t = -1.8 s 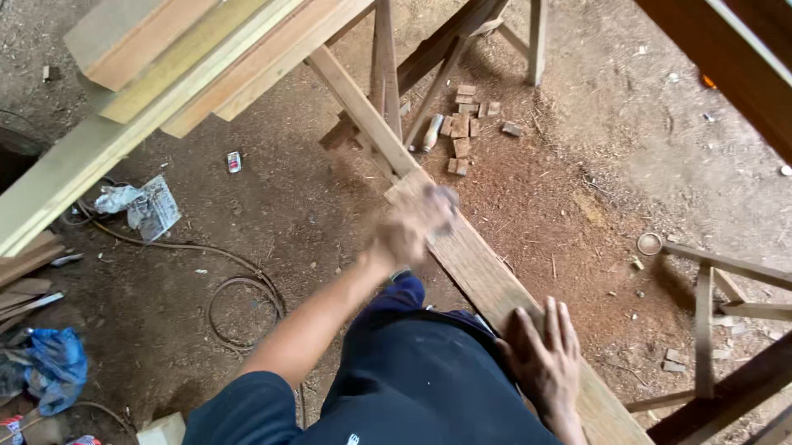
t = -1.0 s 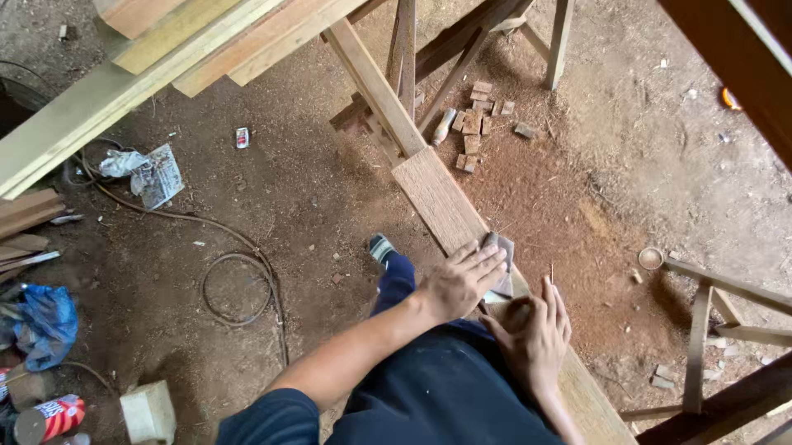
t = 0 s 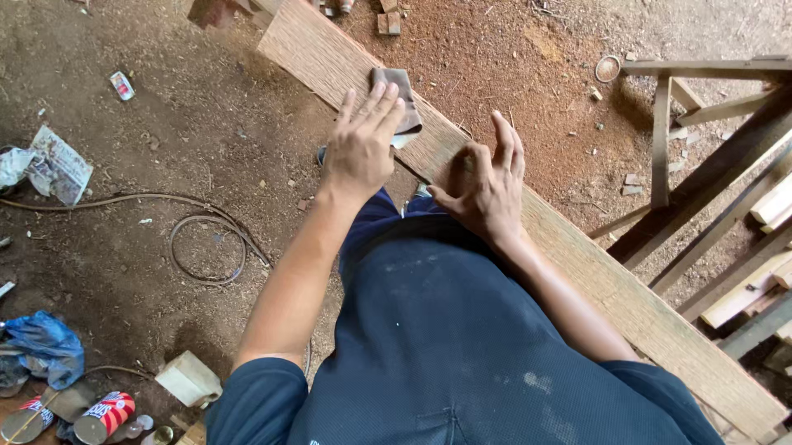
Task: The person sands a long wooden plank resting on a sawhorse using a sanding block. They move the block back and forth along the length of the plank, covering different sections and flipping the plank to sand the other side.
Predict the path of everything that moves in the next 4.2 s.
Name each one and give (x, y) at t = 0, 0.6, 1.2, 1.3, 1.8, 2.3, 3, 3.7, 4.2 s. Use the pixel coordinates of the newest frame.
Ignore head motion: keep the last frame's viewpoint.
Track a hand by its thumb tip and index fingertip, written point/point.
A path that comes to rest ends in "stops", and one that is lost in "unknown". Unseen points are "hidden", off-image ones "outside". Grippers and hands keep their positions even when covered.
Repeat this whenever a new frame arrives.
folded sandpaper block: (395, 104) (395, 101) (397, 98) (397, 96) (398, 93) (452, 176) (353, 121) (306, 95) (401, 158)
left hand: (390, 124)/(402, 106) (386, 121)/(398, 101) (391, 120)/(401, 96) (392, 117)/(404, 95) (391, 116)/(404, 93) (439, 182)/(455, 165) (374, 135)/(389, 139) (317, 111)/(333, 98) (390, 157)/(401, 147)
right hand: (434, 191)/(468, 150) (445, 211)/(487, 159) (447, 198)/(473, 144) (446, 198)/(474, 151) (445, 195)/(470, 155) (510, 172)/(518, 170) (488, 184)/(488, 177) (451, 209)/(462, 193) (439, 225)/(456, 172)

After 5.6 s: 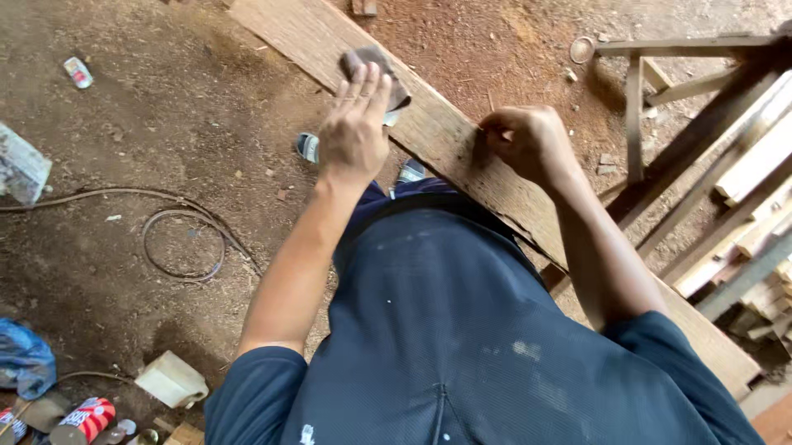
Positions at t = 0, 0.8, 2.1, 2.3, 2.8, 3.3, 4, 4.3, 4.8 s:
folded sandpaper block: (376, 82) (343, 90) (376, 120) (367, 107) (376, 115) (345, 102) (393, 121) (400, 122) (399, 126)
left hand: (378, 100)/(387, 78) (341, 113)/(361, 93) (368, 140)/(386, 124) (368, 121)/(381, 106) (372, 133)/(382, 110) (349, 119)/(367, 108) (391, 138)/(397, 115) (394, 145)/(408, 121) (392, 143)/(409, 126)
right hand: (484, 132)/(479, 124) (450, 176)/(466, 133) (439, 199)/(450, 156) (442, 199)/(451, 161) (438, 195)/(453, 152) (434, 200)/(454, 150) (436, 199)/(457, 146) (430, 188)/(470, 143) (423, 185)/(456, 153)

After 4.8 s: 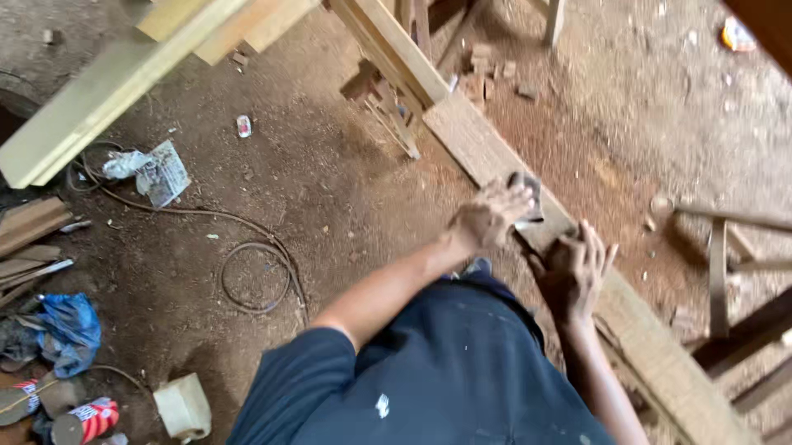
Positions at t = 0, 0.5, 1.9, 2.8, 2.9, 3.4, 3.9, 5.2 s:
folded sandpaper block: (525, 199) (498, 213) (531, 266) (510, 169) (508, 169) (508, 168) (509, 169) (551, 273)
long wooden plank: (594, 287) (594, 287) (594, 287) (594, 287) (594, 287) (594, 287) (594, 287) (588, 313)
left hand: (515, 210)/(532, 201) (462, 185)/(480, 181) (508, 264)/(526, 264) (508, 178)/(516, 169) (507, 177)/(515, 168) (505, 179)/(516, 169) (504, 178)/(515, 169) (535, 270)/(558, 266)
right hand: (527, 255)/(568, 235) (535, 307)/(584, 268) (534, 292)/(584, 264) (544, 255)/(552, 253) (546, 255)/(550, 258) (542, 257)/(548, 271) (541, 247)/(550, 261) (649, 333)/(636, 328)

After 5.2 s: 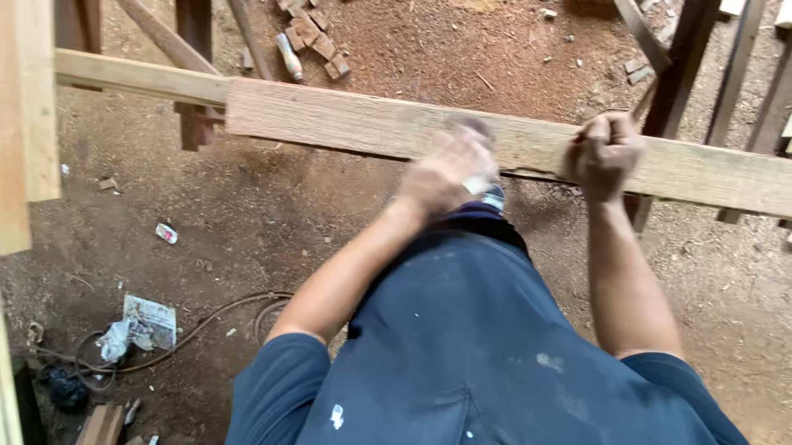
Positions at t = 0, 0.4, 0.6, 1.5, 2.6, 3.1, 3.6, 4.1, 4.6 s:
folded sandpaper block: (471, 151) (532, 167) (440, 112) (388, 87) (453, 114) (360, 80) (415, 66) (575, 109) (466, 102)
long wooden plank: (544, 148) (543, 149) (522, 129) (531, 111) (538, 111) (537, 118) (548, 121) (574, 120) (537, 126)
left hand: (456, 161)/(473, 139) (448, 142)/(462, 129) (451, 138)/(464, 131) (417, 101)/(414, 84) (484, 129)/(478, 113) (403, 97)/(410, 101) (418, 75)/(422, 76) (513, 115)/(513, 109) (385, 100)/(387, 90)
right hand: (607, 122)/(594, 126) (619, 168)/(658, 130) (616, 167)/(659, 124) (617, 145)/(655, 109) (623, 143)/(662, 107) (621, 144)/(661, 109) (630, 142)/(662, 111) (628, 140)/(661, 105) (643, 145)/(666, 118)

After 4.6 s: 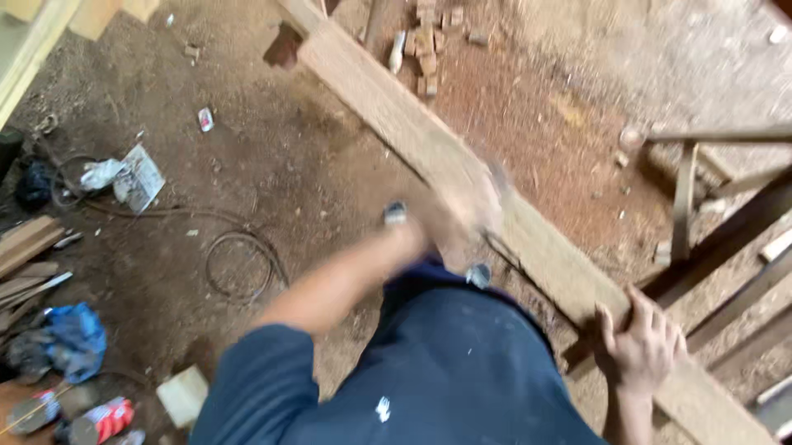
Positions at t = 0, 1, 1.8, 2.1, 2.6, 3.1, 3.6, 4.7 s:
folded sandpaper block: (491, 192) (349, 136) (410, 146) (337, 72) (413, 145) (415, 124) (405, 122) (372, 146)
long wooden plank: (535, 245) (503, 217) (514, 229) (520, 243) (506, 249) (522, 232) (515, 231) (466, 184)
left hand: (433, 152)/(439, 146) (361, 147)/(372, 135) (386, 151)/(409, 143) (344, 91)/(355, 77) (402, 156)/(419, 129) (394, 88)/(392, 79) (382, 80)/(379, 86) (385, 102)/(391, 78)
right hand: (605, 310)/(634, 301) (500, 196)/(541, 191) (516, 199)/(539, 206) (520, 206)/(541, 208) (447, 199)/(480, 170) (386, 159)/(412, 116) (374, 153)/(424, 113) (399, 174)/(397, 158)

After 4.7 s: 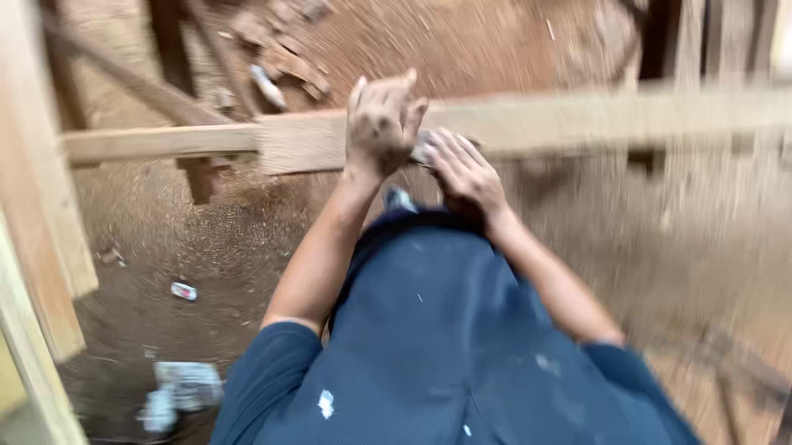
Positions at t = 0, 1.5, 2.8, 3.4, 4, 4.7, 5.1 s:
folded sandpaper block: (431, 148) (515, 152) (654, 180) (666, 156) (558, 155) (561, 133) (557, 128)
long wooden plank: (557, 121) (591, 171) (541, 158) (527, 140) stops
left hand: (422, 98)/(406, 72) (457, 137)/(446, 121) (478, 131)/(465, 101) (469, 138)/(458, 91) (552, 444)/(586, 422) (702, 442)/(753, 387) outside/(776, 414)
right hand: (475, 156)/(462, 143) (543, 160)/(537, 151) (630, 173)/(644, 168) (661, 168)/(661, 151) (561, 171)/(558, 163) (586, 138)/(581, 124) (565, 143)/(559, 131)

